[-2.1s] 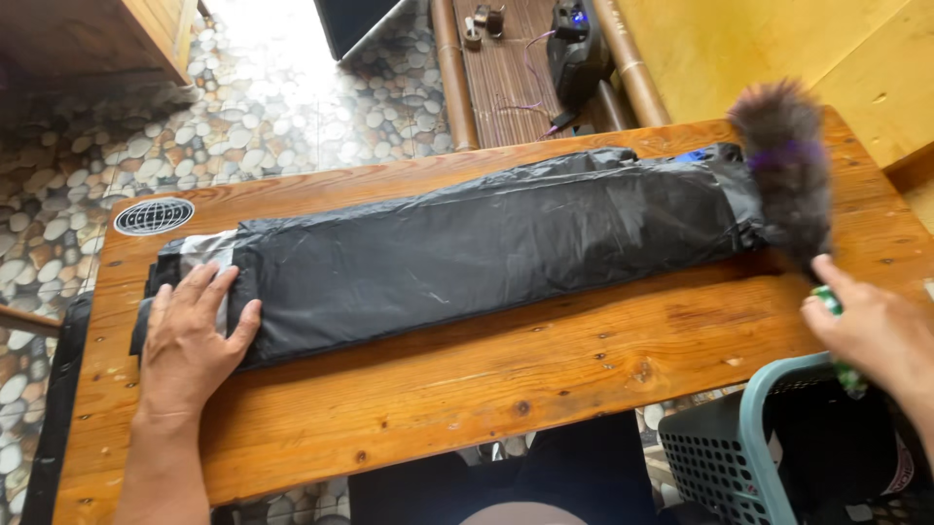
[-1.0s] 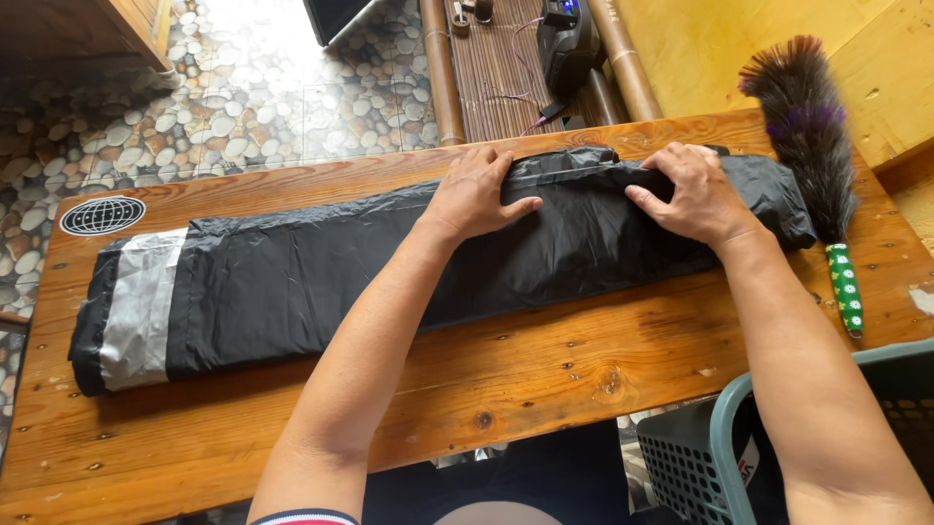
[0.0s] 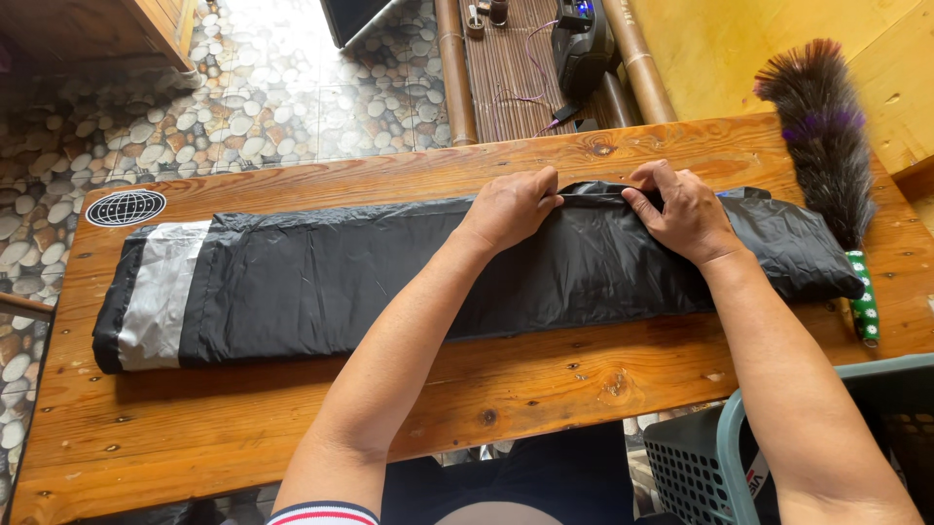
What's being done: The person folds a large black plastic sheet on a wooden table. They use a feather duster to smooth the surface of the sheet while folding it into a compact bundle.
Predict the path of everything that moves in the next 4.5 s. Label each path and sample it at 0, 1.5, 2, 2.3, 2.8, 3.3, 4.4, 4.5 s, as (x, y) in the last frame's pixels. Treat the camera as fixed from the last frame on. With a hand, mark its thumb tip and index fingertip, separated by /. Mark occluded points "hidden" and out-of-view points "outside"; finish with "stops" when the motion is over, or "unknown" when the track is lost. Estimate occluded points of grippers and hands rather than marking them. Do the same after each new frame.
black plastic rain sheet with silver stripe: (489, 277) (492, 286) (495, 280) (486, 267) (483, 258) (477, 264) (461, 200) (455, 197)
left hand: (555, 202)/(543, 195) (549, 207)/(543, 204) (551, 202)/(544, 202) (472, 244)/(454, 202) (225, 305)/(187, 261) (277, 267)/(246, 204) (241, 183)/(213, 155) (224, 186)/(193, 170)
right hand: (625, 194)/(636, 180) (712, 231)/(708, 202) (560, 241)/(562, 202) (563, 244)/(565, 204) (577, 228)/(570, 201) (621, 228)/(628, 172) (643, 178)/(660, 138) (666, 171)/(687, 144)

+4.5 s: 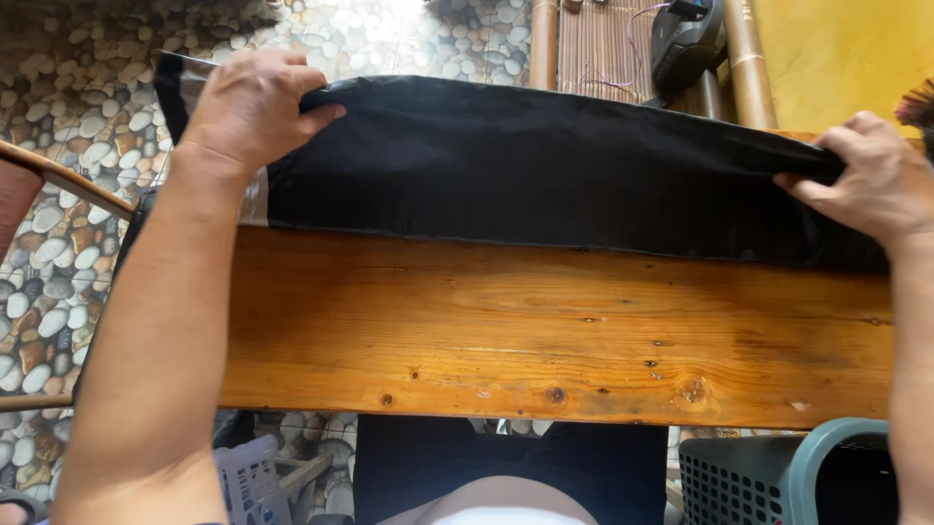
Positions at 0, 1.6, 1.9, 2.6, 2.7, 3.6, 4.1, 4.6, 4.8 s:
black plastic rain sheet with silver stripe: (547, 168) (558, 237) (556, 241) (556, 241) (556, 241) (556, 241) (556, 241) (564, 243) (565, 244)
feather duster with green handle: (921, 114) hidden (865, 455) (498, 305) (621, 290) (477, 313) (722, 291) (741, 293) (740, 288)
left hand: (337, 113)/(310, 92) (346, 379)/(325, 331) (346, 379)/(324, 336) (344, 375)/(325, 338) (348, 373)/(330, 338) (315, 359)/(300, 321) (442, 173)/(444, 125) (415, 181)/(426, 139) (404, 174)/(407, 152)

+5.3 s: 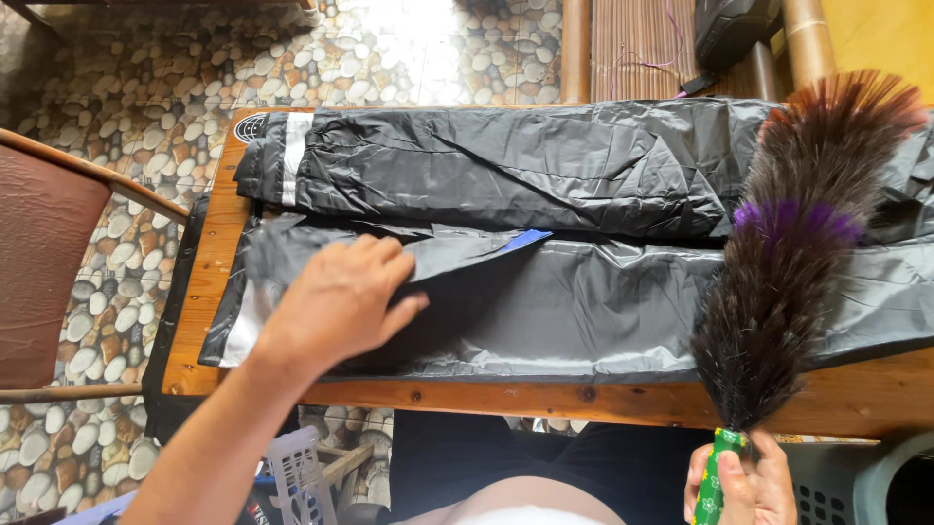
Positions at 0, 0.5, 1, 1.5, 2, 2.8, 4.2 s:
black plastic rain sheet with silver stripe: (591, 241) (586, 247) (591, 241) (596, 237) (586, 241) (584, 236) (562, 245)
feather duster with green handle: (778, 284) (460, 334) (509, 274) (716, 269) (792, 264) (803, 256) (615, 275)
left hand: (424, 295)/(403, 273) (416, 356)/(381, 308) (389, 244)/(360, 261) (486, 139)/(484, 96) (478, 128)/(477, 127) (486, 373)/(476, 320) (427, 364)/(400, 321)
right hand: (728, 458)/(746, 430) (577, 487)/(570, 420) (560, 443)/(564, 386) (682, 450)/(697, 413) (736, 440)/(750, 409) (739, 449)/(766, 420) (623, 451)/(628, 390)

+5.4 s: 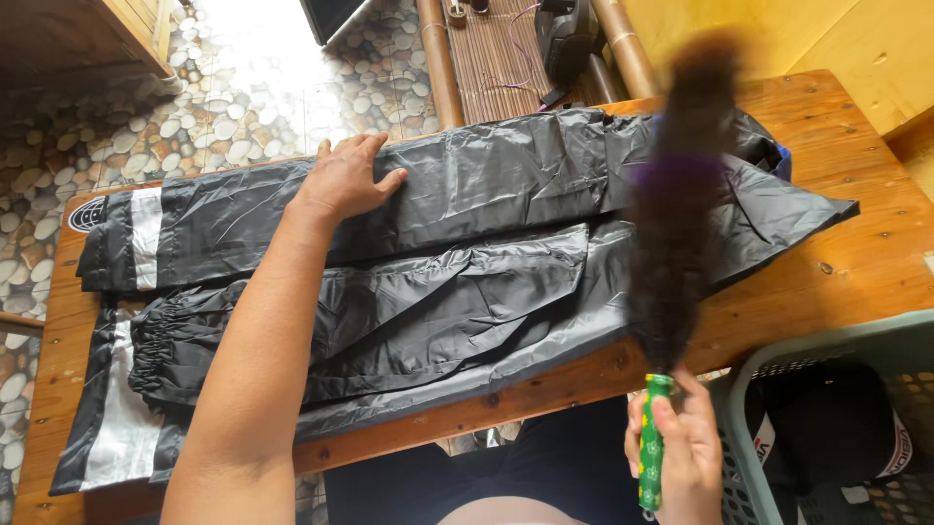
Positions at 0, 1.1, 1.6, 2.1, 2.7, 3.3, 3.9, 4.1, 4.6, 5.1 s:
black plastic rain sheet with silver stripe: (452, 262) (455, 260) (437, 274) (429, 276) (429, 276) (429, 276) (429, 276) (429, 276) (429, 276) (444, 278)
feather duster with green handle: (673, 241) (793, 241) (736, 241) (600, 255) (227, 386) (628, 245) (733, 245) (548, 271) (271, 400) (506, 117)
left hand: (403, 173)/(386, 135) (400, 251)/(390, 258) (442, 372)/(424, 326) (375, 422)/(311, 352) (350, 414)/(311, 365) (371, 413)/(317, 358) (369, 415)/(318, 358) (367, 413)/(317, 356) (350, 438)/(326, 382) (277, 360)/(281, 325)
right hand: (667, 401)/(667, 369) (702, 402)/(722, 377) (679, 402)/(701, 375) (559, 419)/(580, 380) (384, 490)/(363, 423) (637, 375)/(650, 334) (666, 381)/(694, 346) (565, 431)/(573, 382) (438, 498)/(412, 432) (556, 260)/(576, 238)

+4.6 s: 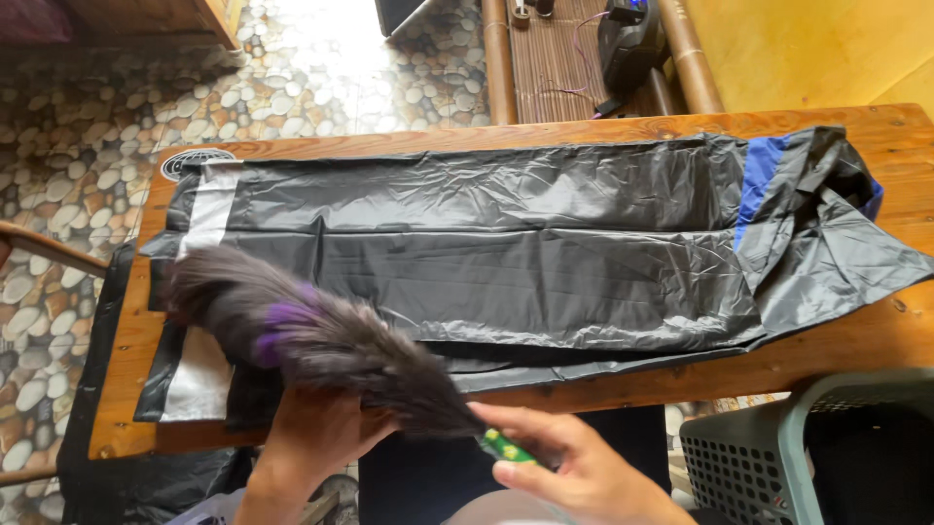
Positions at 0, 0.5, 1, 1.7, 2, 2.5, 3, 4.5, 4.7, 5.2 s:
black plastic rain sheet with silver stripe: (518, 255) (522, 263) (511, 263) (519, 234) (519, 243) (513, 250) (513, 250) (513, 250) (502, 248) (469, 258)
feather duster with green handle: (350, 354) (606, 114) (596, 191) (720, 28) (737, 37) (431, 252) (766, 194) hidden hidden hidden
left hand: (408, 405)/(388, 349) (349, 321)/(356, 289) (292, 278)/(296, 270) (303, 136)/(296, 131) (334, 185)/(305, 141) (272, 182)/(258, 161) (275, 195)/(248, 168) (363, 337)/(362, 301) (352, 333)/(351, 298) (267, 361)/(281, 293)
right hand: (499, 469)/(476, 405) (636, 258)/(657, 240) (679, 337)/(700, 289) (703, 124)/(792, 86) (756, 114)/(779, 121) (485, 373)/(473, 312) (760, 299)/(782, 255) (675, 238)/(665, 208) (543, 297)/(529, 260) (467, 264)/(470, 256)

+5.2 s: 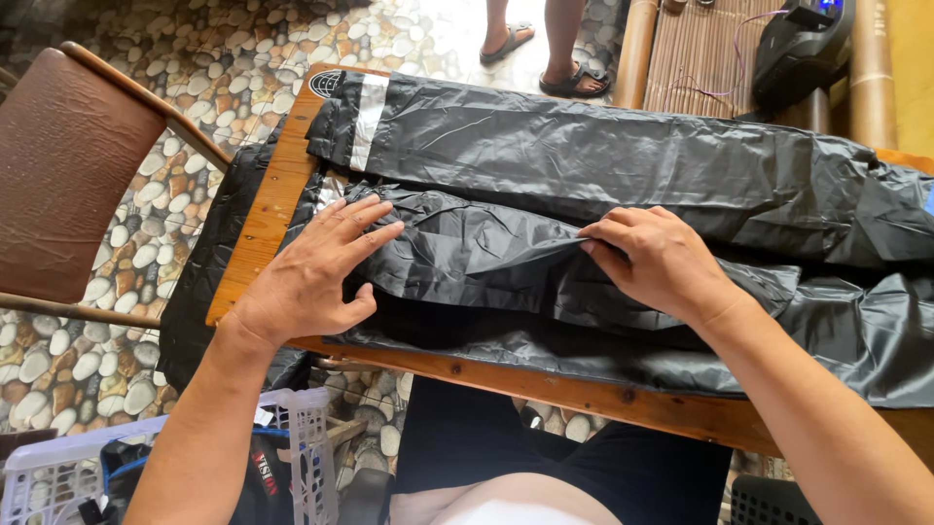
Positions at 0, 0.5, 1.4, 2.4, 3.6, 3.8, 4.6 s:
black plastic rain sheet with silver stripe: (613, 241) (610, 234) (656, 253) (636, 250) stops
feather duster with green handle: hidden hidden outside outside outside (559, 282) (811, 248)
left hand: (374, 287)/(404, 226) (388, 210)/(399, 193) (448, 178)/(442, 142) (380, 162)/(361, 122) (376, 170)/(362, 138) (374, 166)/(361, 131) (398, 278)/(412, 265)
right hand: (585, 246)/(589, 239) (596, 346)/(601, 232) (836, 224)/(853, 189) (900, 423)/outside (834, 428)/(884, 395) (630, 452)/(624, 379) (787, 426)/(800, 372)

